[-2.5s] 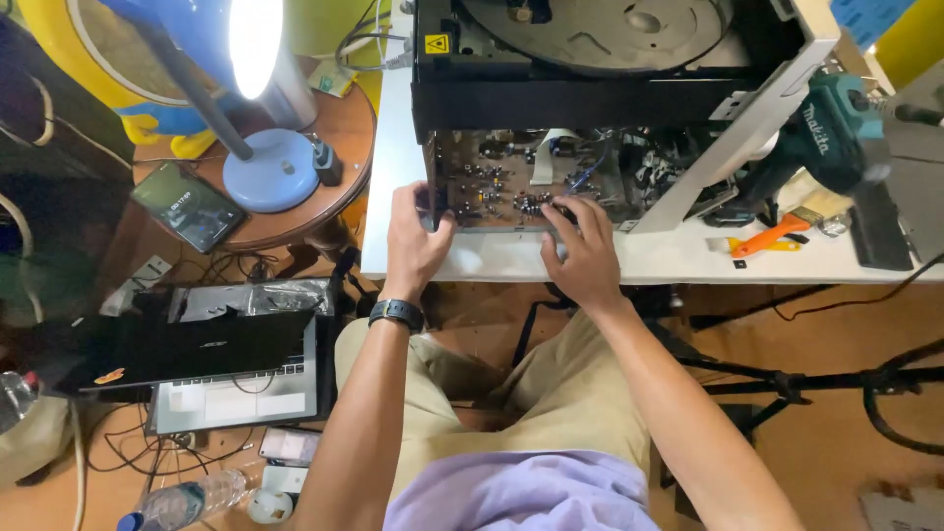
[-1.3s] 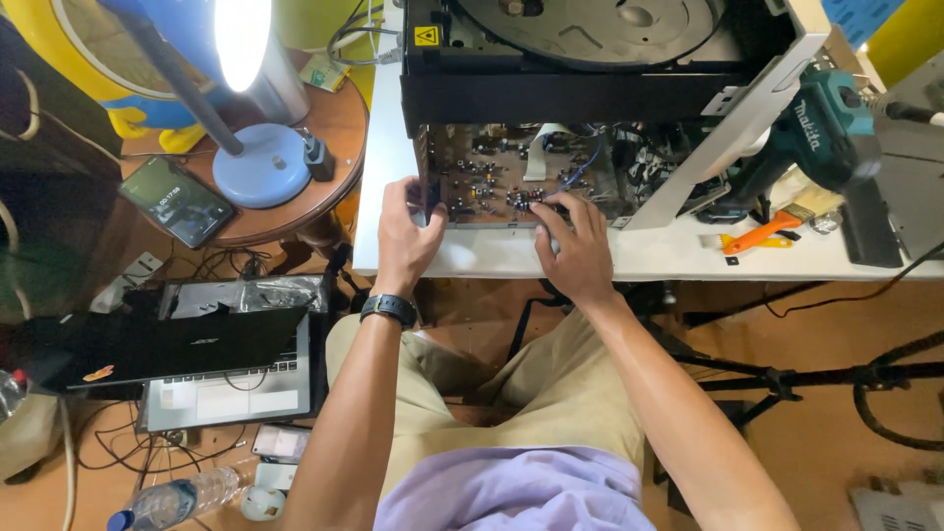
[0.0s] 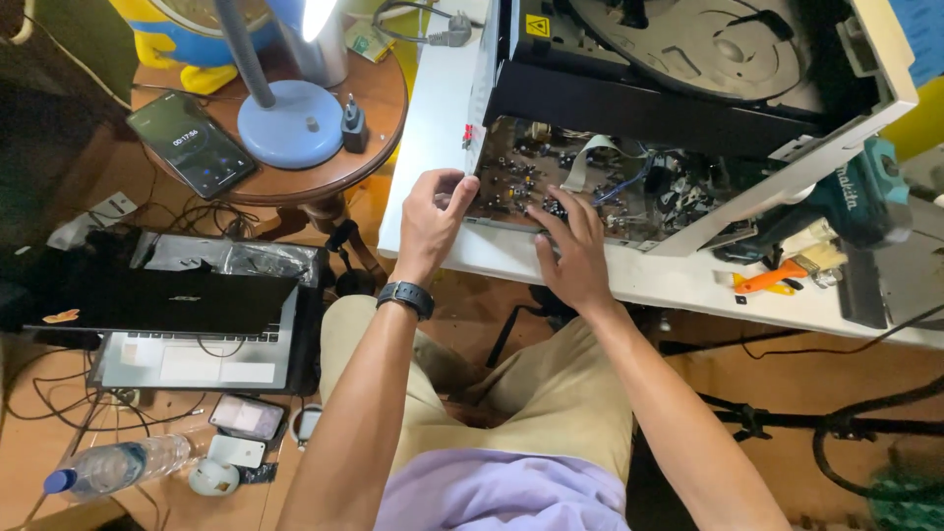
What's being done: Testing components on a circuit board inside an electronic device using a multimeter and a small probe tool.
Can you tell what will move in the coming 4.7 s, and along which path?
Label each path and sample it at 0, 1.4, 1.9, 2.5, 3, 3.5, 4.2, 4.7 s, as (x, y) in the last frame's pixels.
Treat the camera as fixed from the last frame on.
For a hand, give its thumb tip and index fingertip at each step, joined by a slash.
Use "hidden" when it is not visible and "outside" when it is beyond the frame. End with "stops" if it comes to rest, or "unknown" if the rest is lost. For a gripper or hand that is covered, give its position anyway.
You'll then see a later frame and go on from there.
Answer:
left hand: (476, 176)/(462, 177) (452, 166)/(466, 175) (455, 185)/(469, 169) stops
right hand: (538, 232)/(526, 207) (540, 236)/(563, 186) (541, 236)/(559, 191) stops

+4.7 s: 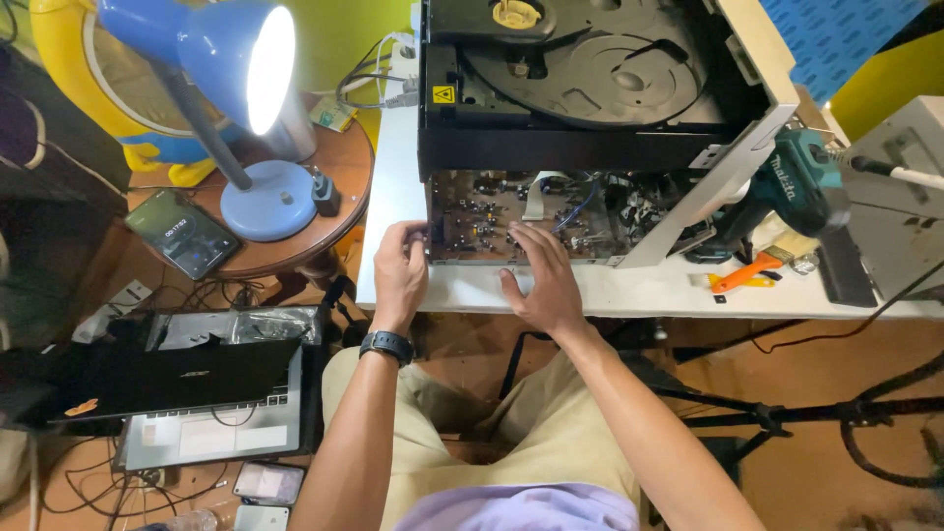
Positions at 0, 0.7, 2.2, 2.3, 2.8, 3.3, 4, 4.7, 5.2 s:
right hand: (502, 270)/(508, 230) (500, 272)/(510, 234) (501, 264)/(510, 225) (502, 263)/(510, 225) (505, 268)/(510, 234) (508, 262)/(518, 234) (518, 262)/(520, 240) (518, 261)/(521, 239) (526, 259)/(526, 241)

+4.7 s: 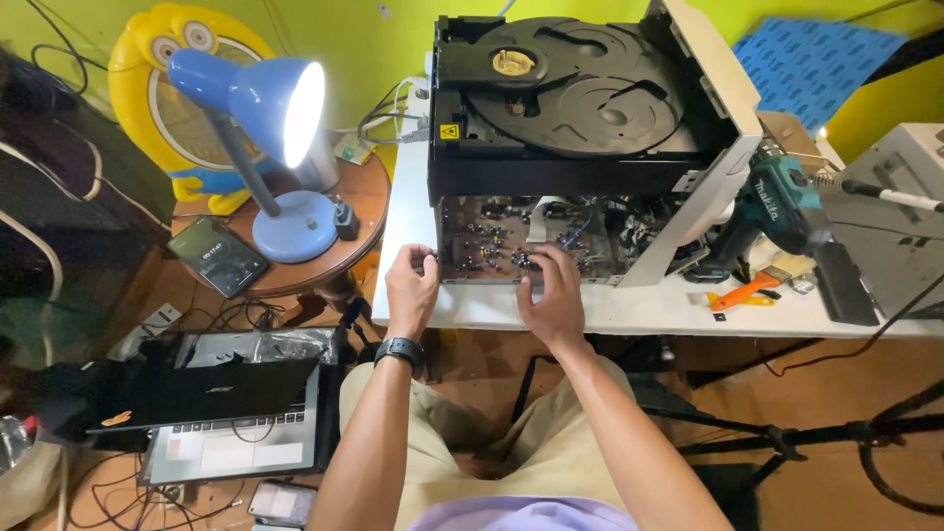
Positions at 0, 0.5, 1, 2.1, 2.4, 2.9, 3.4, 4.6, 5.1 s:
small yellow-handled brush: (733, 299) (733, 299) (733, 299) (733, 299) (733, 299) (733, 299) (728, 309) (634, 328) (632, 295)
right hand: (526, 278)/(528, 258) (533, 277)/(533, 260) (538, 261)/(535, 248) (502, 233)/(490, 209) (504, 235)/(491, 209) (578, 253)/(575, 246) (733, 319)/(723, 301) (628, 298)/(645, 290) (609, 288)/(606, 282)

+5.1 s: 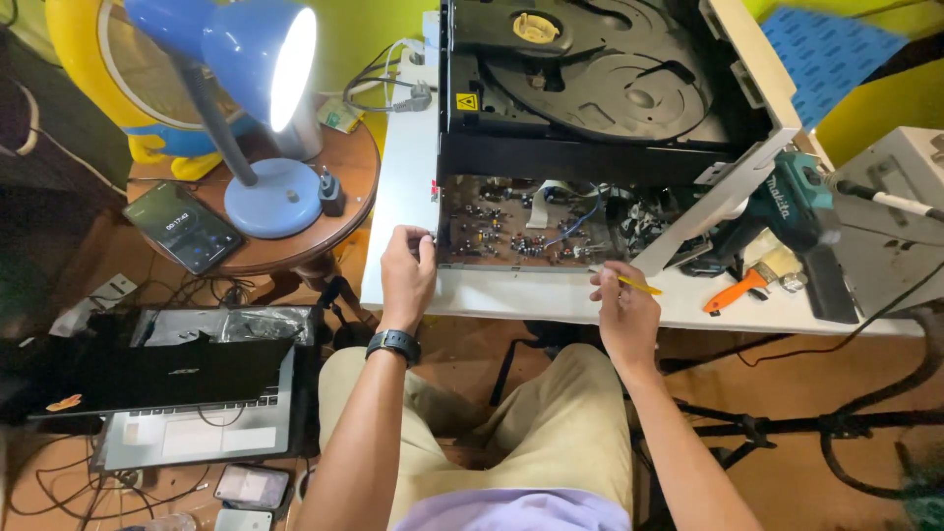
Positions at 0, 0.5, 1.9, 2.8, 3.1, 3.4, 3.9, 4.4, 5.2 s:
small yellow-handled brush: (625, 282) (574, 258) (607, 255) (582, 232) (582, 228) (581, 230) (572, 235) (576, 238) (554, 242)
right hand: (607, 275)/(604, 268) (555, 256)/(546, 255) (589, 255)/(580, 254) (562, 242)/(562, 241) (567, 238)/(565, 237) (562, 240)/(567, 247) (558, 245)/(560, 242) (568, 246)/(574, 255) (543, 248)/(552, 266)

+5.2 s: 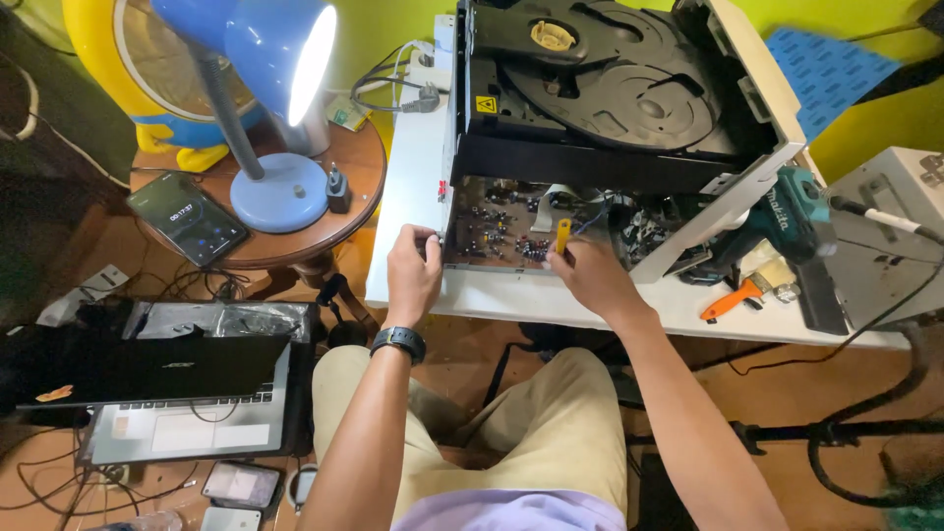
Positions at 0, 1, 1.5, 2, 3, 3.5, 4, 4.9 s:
small yellow-handled brush: (561, 245) (529, 236) (525, 238) (512, 240) (472, 251) (479, 236) (524, 241) (471, 235)
right hand: (550, 250)/(557, 268) (513, 243)/(525, 263) (515, 251)/(525, 269) (500, 250)/(514, 272) (465, 267)/(480, 265) (472, 254)/(482, 248) (506, 245)/(495, 246) (457, 238)/(459, 243)

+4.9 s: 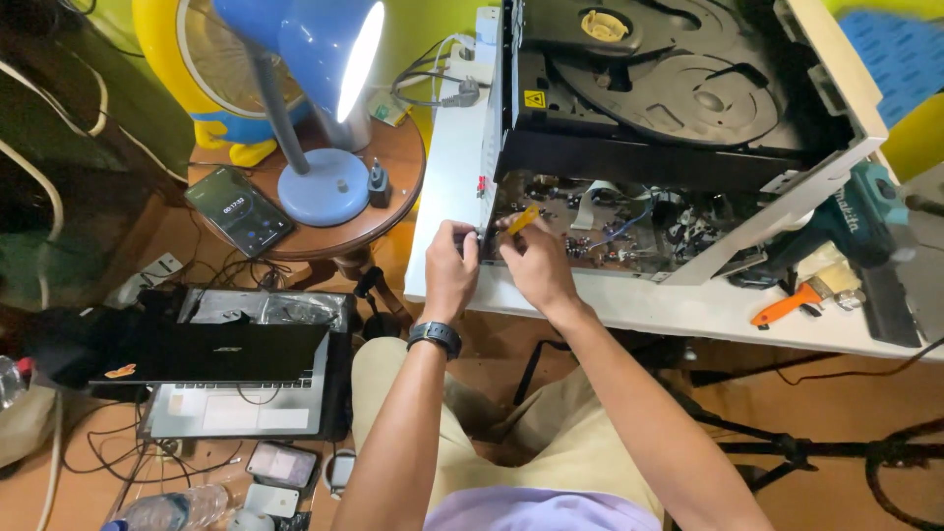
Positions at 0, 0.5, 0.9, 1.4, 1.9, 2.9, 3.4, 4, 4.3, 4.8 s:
small yellow-handled brush: (515, 227) (516, 229) (551, 222) (525, 224) (525, 219) stops
right hand: (502, 230)/(502, 235) (497, 238)/(498, 245) (538, 232)/(544, 257) (509, 245)/(518, 244) (511, 244)/(521, 246) (520, 237)/(518, 238) (512, 223)/(527, 233) stops

